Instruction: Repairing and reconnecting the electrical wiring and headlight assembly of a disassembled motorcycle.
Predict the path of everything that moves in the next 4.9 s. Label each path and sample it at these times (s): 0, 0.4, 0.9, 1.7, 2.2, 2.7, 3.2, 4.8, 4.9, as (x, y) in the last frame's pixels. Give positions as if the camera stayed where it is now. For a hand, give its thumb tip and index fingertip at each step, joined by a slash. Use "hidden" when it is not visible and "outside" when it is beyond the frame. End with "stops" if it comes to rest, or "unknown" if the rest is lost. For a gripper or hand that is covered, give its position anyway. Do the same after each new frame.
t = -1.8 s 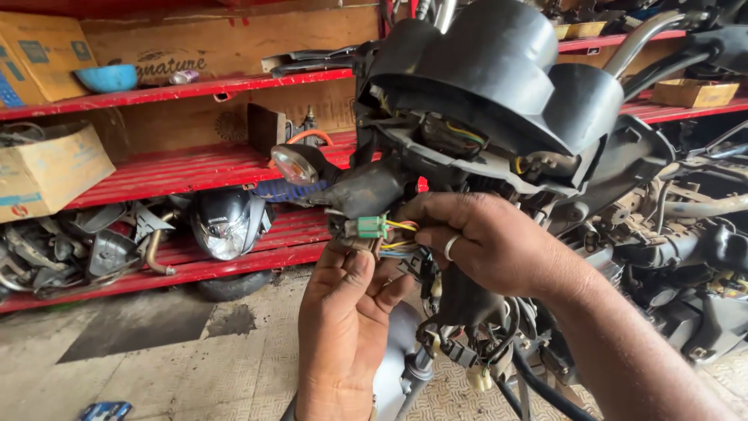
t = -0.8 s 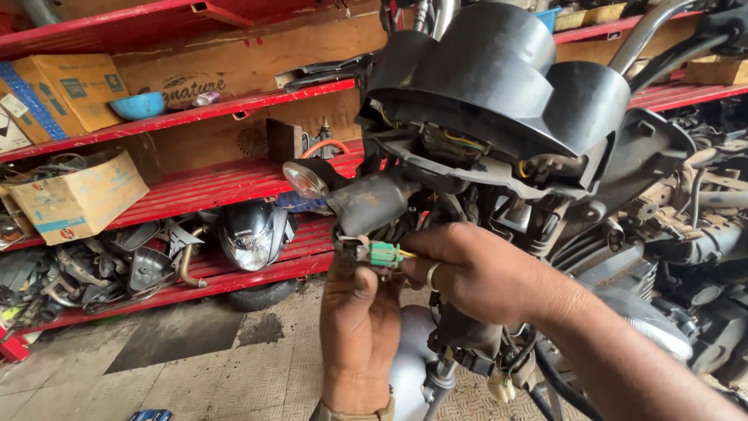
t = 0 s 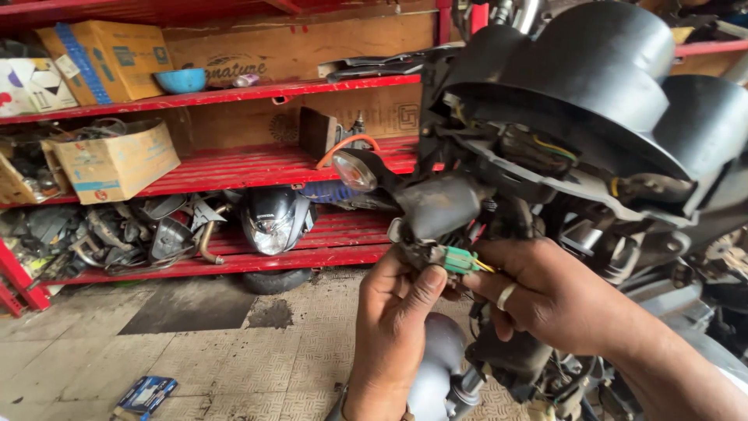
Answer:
green and brown wiring connector bunch: (456, 260) (442, 265) (410, 279) (444, 250) (459, 257) (463, 257) (450, 259) (509, 282) hidden
wide black rubber wiring boot: (439, 206) (427, 207) (405, 206) (423, 200) (440, 200) (447, 205) (439, 205) (450, 216) (443, 215)
left hand: (437, 267)/(441, 254) (413, 266)/(421, 241) (374, 261)/(401, 245) (368, 244)/(391, 241) (388, 254)/(413, 248) (399, 253)/(414, 256) (413, 260)/(422, 254) (548, 321)/(478, 270) (553, 324)/(475, 266)
right hand: (465, 280)/(471, 291) (451, 289)/(453, 288) (426, 302)/(427, 277) (477, 282)/(478, 289) (480, 286)/(478, 283) (493, 290)/(471, 275) (469, 291)/(469, 275) (476, 225)/(448, 190) (432, 251)/(406, 214)

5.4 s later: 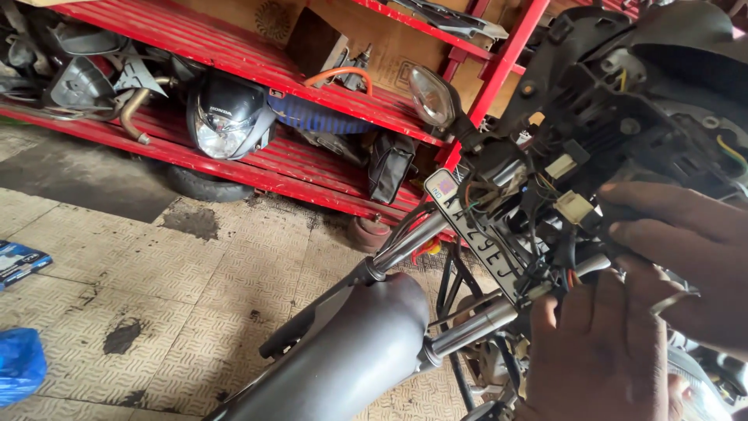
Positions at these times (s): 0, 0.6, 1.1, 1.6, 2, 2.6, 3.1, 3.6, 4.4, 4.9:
wide black rubber wiring boot: (625, 216) (639, 199) (637, 199) (656, 211) (664, 213) (665, 216) (643, 213) (563, 177) (525, 175) (525, 175)
bottle-shaped grey rubber wiring boot: (559, 337) (559, 337) (559, 337) (559, 337) (559, 337) (559, 337) (559, 337) (559, 337) (534, 255) (543, 233)
left hand: (680, 390)/(637, 282) (693, 399)/(640, 271) (699, 399)/(644, 271) (707, 382)/(660, 281) (691, 345)/(659, 289) (708, 365)/(656, 290) (703, 385)/(651, 302) (540, 229)/(516, 214) (615, 300)/(600, 236) (592, 259)/(578, 229)
right hand: (623, 258)/(619, 230) (658, 306)/(613, 233) (644, 267)/(621, 226) (671, 278)/(657, 236) (657, 278)/(647, 234) (657, 279)/(651, 234) (634, 252)/(624, 222) (679, 204)/(664, 155) (600, 347)/(619, 296) outside

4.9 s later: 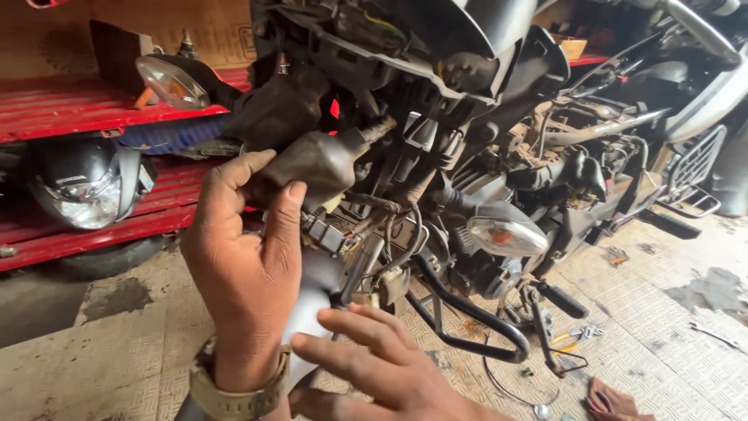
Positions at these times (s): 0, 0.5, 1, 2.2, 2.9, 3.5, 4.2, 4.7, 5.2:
bottle-shaped grey rubber wiring boot: (311, 166) (358, 168) (374, 182) (387, 160) (351, 158) (320, 156) (313, 166) (304, 168) (306, 168)
black wiring connector bunch: (326, 235) (332, 229) (338, 223) (304, 210) (321, 215) (303, 222) (309, 236) (316, 245) (316, 240)
left hand: (298, 182)/(269, 162) (357, 199)/(324, 178) (361, 232)/(323, 171) (335, 240)/(298, 154) (346, 240)/(326, 176) (281, 196)/(297, 182) (290, 208)/(304, 197) (312, 212)/(312, 202) (304, 198)/(330, 199)
right hand: (330, 419)/(305, 396) (398, 228)/(385, 170) (364, 184)/(361, 141) (369, 167)/(392, 128) (336, 190)/(328, 193) (338, 175)/(352, 159) (343, 195)/(324, 153) (348, 145)/(294, 123) (381, 227)/(379, 220)

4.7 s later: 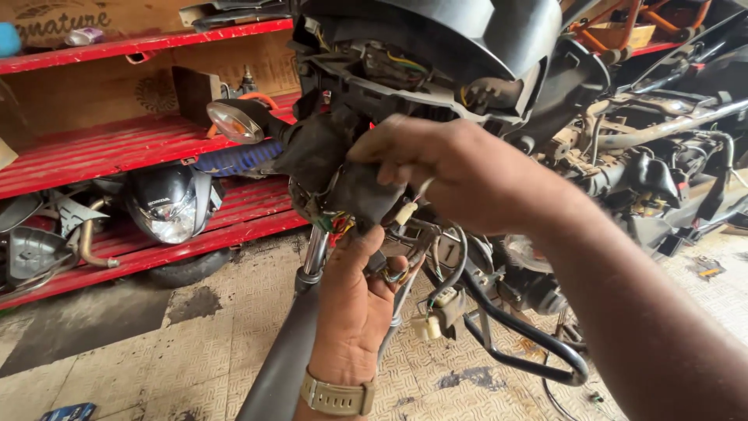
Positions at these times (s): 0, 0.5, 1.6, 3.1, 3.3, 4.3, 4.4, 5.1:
bottle-shaped grey rubber wiring boot: (368, 191) (368, 188) (376, 191) (457, 207) (458, 201) (390, 196) (382, 200) (401, 199)
black wiring connector bunch: (380, 264) (379, 258) (382, 269) (442, 277) (432, 265) (381, 266) (375, 271) (398, 272)
small cream wire connector: (406, 213) (406, 213) (406, 213) hidden hidden (428, 216) stops
left hand: (375, 232)/(374, 221) (367, 218)/(391, 217) (369, 225)/(394, 215) (426, 279)/(394, 260) (414, 275)/(403, 253) (356, 226)/(371, 226) (349, 229)/(364, 220) (359, 237)/(383, 228)
right hand: (413, 169)/(360, 150) (447, 248)/(444, 240) (440, 291)/(419, 201) (479, 260)/(460, 223) (481, 246)/(467, 206) (439, 224)/(428, 205) (431, 233)/(427, 213) (416, 258)/(432, 232)

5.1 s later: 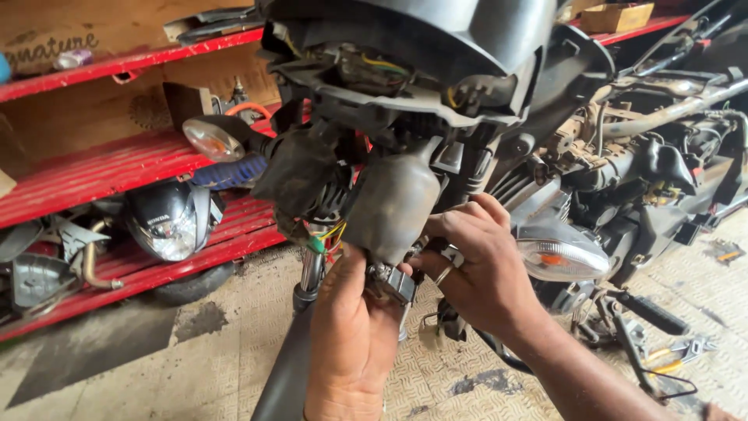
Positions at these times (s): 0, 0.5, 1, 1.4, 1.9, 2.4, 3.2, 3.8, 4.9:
bottle-shaped grey rubber wiring boot: (392, 205) (374, 209) (360, 206) (353, 203) (362, 191) (371, 202) (374, 215) (383, 215) (379, 205)
black wiring connector bunch: (395, 282) (382, 288) (370, 288) (367, 279) (378, 261) (388, 269) (407, 273) (415, 267) (397, 272)
small cream wire connector: (424, 224) (425, 224) (408, 229) (382, 221) (394, 208) (409, 236) (409, 236) (420, 235) (415, 228)
cream headlight plug: hidden hidden (443, 347) (443, 347) hidden hidden (390, 301) (403, 300) (380, 288)
left hand: (350, 249)/(376, 236) (331, 251)/(362, 245) (327, 252)/(351, 247) (327, 251)/(355, 240) (369, 274)/(361, 238) (369, 265)/(367, 241) (367, 256)/(380, 260) (386, 255)/(392, 256) (371, 252)/(377, 237)
right hand: (412, 265)/(427, 236) (428, 242)/(431, 208) (425, 240)/(417, 209) (404, 227)/(406, 208) (426, 233)/(418, 219) (412, 311)/(418, 266) (423, 317)/(431, 254) (440, 283)/(447, 238) (426, 309)/(449, 242)

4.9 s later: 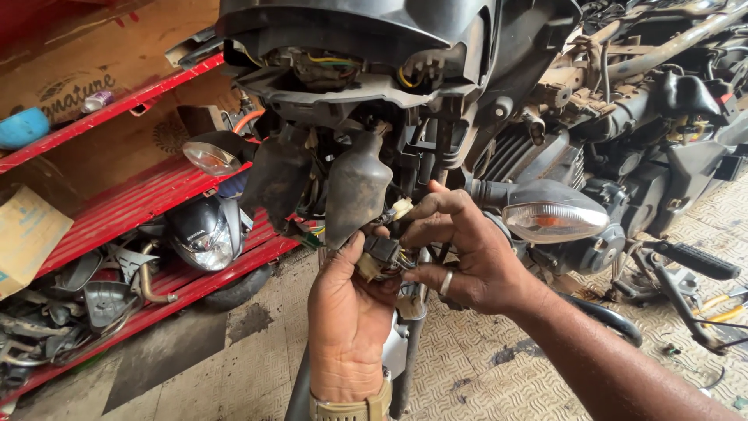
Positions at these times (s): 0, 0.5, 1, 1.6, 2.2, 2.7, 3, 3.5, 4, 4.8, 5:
bottle-shaped grey rubber wiring boot: (355, 187) (359, 186) (355, 180) (366, 186) (378, 183) stops
black wiring connector bunch: (381, 249) (382, 250) (376, 242) (396, 253) stops
cream headlight plug: (368, 267) (369, 265) (361, 259) (388, 267) hidden hidden hidden (427, 277) stops
dusty black relay with plug: (438, 292) (438, 292) (438, 292) (478, 286) (480, 269) (471, 284) (461, 282) (452, 293) (457, 278) stops
left hand: (352, 234)/(358, 218) (355, 233)/(372, 225) (348, 227)/(360, 218) (365, 232)/(378, 230) (465, 295)/(447, 279) (457, 290)/(447, 276) (444, 290)/(439, 276) (450, 302)/(439, 279) (453, 305)/(444, 300) (456, 308)/(446, 278) (461, 314)/(442, 282)
right hand: (410, 280)/(421, 213) (421, 266)/(420, 218) (472, 278)/(470, 245) (471, 295)/(451, 253) (466, 301)/(449, 261) (458, 316)/(467, 258) (458, 316)/(462, 266) (475, 306)/(460, 295) (475, 302)/(464, 278) (475, 278)/(456, 275) (473, 279)/(454, 276)

